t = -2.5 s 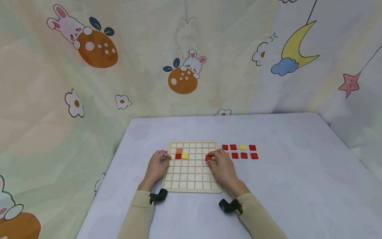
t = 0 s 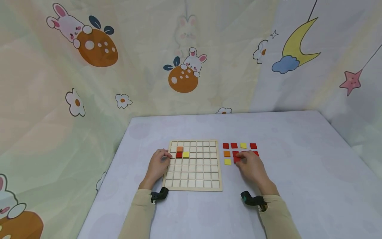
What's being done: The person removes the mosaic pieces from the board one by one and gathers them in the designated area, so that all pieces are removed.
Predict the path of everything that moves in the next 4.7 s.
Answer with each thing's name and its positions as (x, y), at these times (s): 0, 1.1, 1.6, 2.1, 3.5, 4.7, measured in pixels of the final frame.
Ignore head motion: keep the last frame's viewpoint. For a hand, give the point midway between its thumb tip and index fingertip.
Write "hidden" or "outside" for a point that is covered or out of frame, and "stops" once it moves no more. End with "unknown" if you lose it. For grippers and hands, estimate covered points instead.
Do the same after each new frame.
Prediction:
right hand: (238, 161) (239, 163) (233, 158) (220, 159) (197, 162) (193, 156)

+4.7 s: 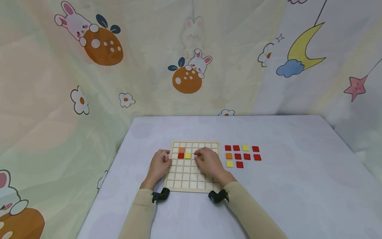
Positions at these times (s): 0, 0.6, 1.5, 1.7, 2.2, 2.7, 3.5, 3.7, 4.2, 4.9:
yellow square tile: (188, 156) (188, 156) (188, 156) (188, 156) (188, 156) (191, 156) (202, 159) (206, 159) (211, 161) (221, 159)
right hand: (195, 157) (190, 156) (189, 156) (189, 156) (188, 157) (191, 156) (203, 160) (206, 160) (212, 162) (222, 160)

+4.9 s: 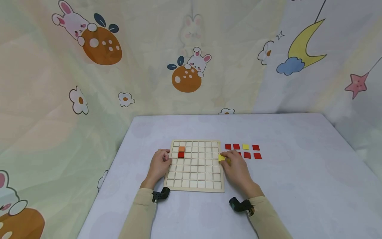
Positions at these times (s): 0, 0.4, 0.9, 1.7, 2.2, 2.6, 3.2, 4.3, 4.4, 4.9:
yellow square tile: (221, 158) (228, 157) (237, 156) (246, 158) (249, 162) (250, 163) hidden (250, 163) stops
right hand: (222, 159) (228, 158) (238, 157) (248, 158) (251, 163) (251, 164) (247, 159) (213, 164) (211, 164) (197, 162)

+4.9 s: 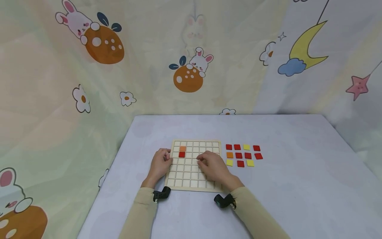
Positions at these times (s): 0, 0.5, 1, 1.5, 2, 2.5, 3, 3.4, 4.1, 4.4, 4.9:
red square tile: (182, 155) (182, 155) (182, 155) (182, 155) (182, 155) (182, 154) (182, 154) (186, 155) (195, 156) (200, 157) (210, 157)
right hand: (198, 162) (191, 158) (188, 156) (186, 155) (183, 156) (183, 155) (183, 155) (187, 155) (196, 158) (200, 159) (210, 158)

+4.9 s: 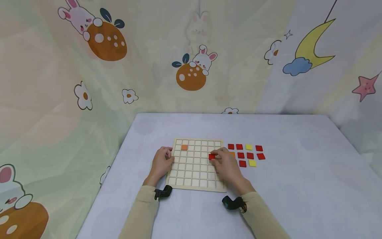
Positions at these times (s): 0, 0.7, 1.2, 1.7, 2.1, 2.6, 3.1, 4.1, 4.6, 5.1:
red square tile: (212, 157) (228, 156) (239, 157) (243, 156) (249, 157) (249, 158) (250, 158) (260, 160) (264, 162) (264, 164)
right hand: (212, 157) (229, 157) (239, 158) (245, 157) (251, 158) (251, 159) (253, 159) (263, 161) (267, 164) (266, 166)

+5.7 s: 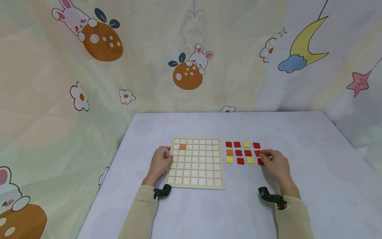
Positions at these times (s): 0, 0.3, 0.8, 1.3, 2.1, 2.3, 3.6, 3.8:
right hand: (264, 155) (255, 151) (241, 152) (223, 154) (200, 152) (197, 151) (184, 147) (184, 147)

